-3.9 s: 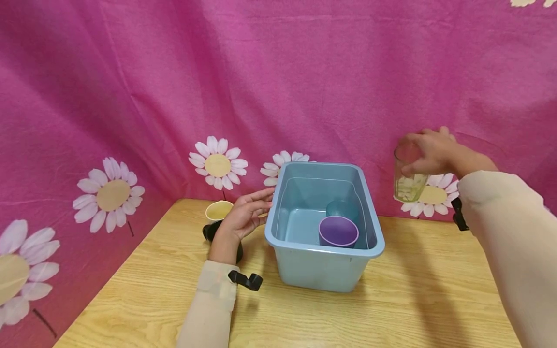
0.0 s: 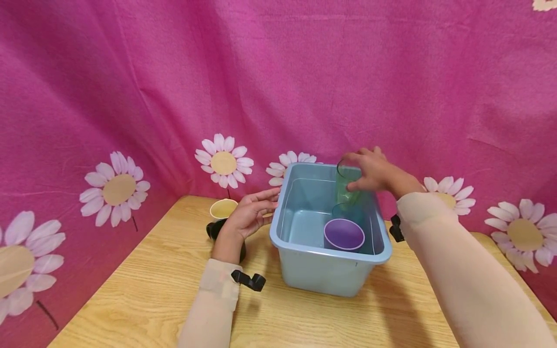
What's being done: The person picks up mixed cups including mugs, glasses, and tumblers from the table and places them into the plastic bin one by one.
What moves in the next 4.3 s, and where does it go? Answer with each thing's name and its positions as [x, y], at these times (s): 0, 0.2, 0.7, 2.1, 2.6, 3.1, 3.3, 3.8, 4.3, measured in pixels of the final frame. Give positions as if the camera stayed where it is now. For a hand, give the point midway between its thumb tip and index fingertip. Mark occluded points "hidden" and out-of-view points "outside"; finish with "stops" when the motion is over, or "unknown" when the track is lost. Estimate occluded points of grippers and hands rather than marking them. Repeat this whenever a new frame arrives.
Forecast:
green transparent glass: [349, 185] [347, 187] [347, 189] [345, 198] stops
right hand: [344, 176] [343, 177] [343, 179] [340, 190] [340, 194] [340, 194] [340, 194] [340, 193] [340, 189]

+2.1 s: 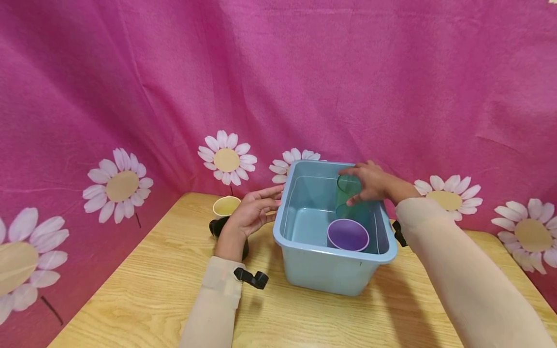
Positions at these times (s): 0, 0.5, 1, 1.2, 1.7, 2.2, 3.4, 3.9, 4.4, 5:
right hand: [344, 189] [344, 193] [344, 193] [344, 192] [344, 191] [344, 187] [365, 176] [378, 179] [391, 190] [385, 202]

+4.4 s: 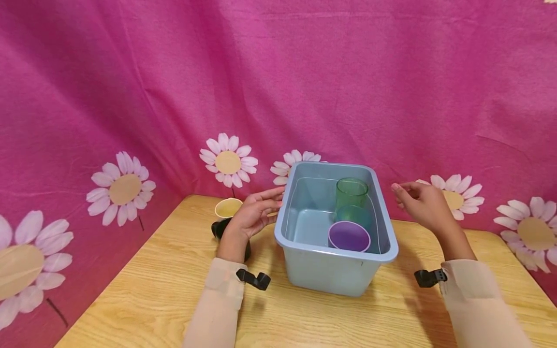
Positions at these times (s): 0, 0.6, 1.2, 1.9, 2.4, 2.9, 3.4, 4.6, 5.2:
black mug: [220, 231] [220, 231] [220, 231] [220, 231] [220, 231] [220, 231] [220, 231] [220, 231] [237, 243]
left hand: [287, 194] [287, 194] [287, 194] [288, 193] [283, 190] [281, 185] [276, 195] [252, 230] [251, 232]
right hand: [392, 190] [386, 202] [385, 208] [381, 209] [386, 213] stops

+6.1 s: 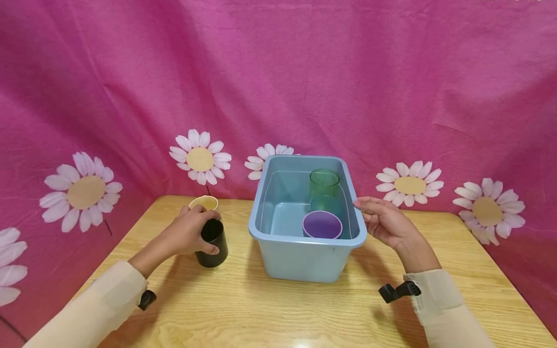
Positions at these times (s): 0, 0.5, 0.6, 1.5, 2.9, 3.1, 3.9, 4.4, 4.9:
black mug: [211, 243] [214, 236] [215, 235] [219, 214] [250, 171] [255, 169] [281, 179] [288, 195] [289, 209]
left hand: [225, 233] [228, 227] [228, 225] [232, 206] [263, 165] [268, 164] [294, 174] [301, 189] [301, 204]

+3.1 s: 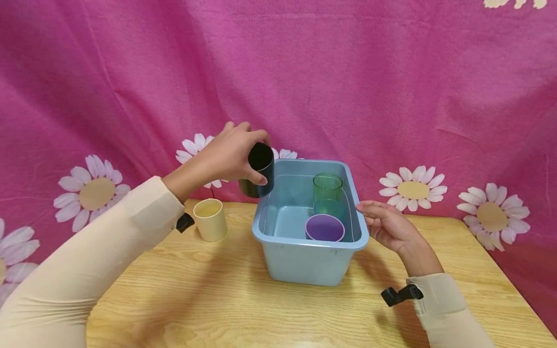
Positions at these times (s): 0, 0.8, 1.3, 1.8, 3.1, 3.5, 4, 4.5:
black mug: [259, 170] [283, 180] [290, 196] [291, 210] [294, 226] [296, 228] stops
left hand: [271, 167] [296, 177] [303, 192] [304, 206] [301, 226] stops

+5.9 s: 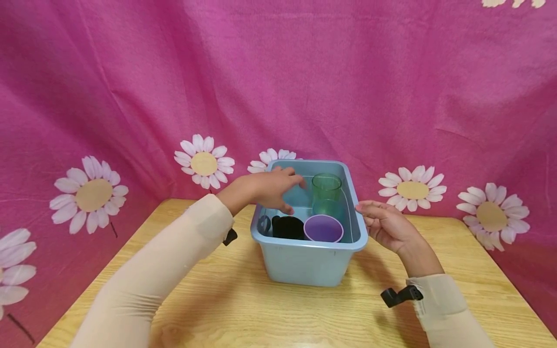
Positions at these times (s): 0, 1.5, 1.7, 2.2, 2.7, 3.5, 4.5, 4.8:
pale yellow mug: [211, 211] [211, 211] [211, 211] [211, 211] [211, 211] [216, 221] stops
left hand: [302, 200] [247, 192] [242, 195] [230, 202] [222, 210] stops

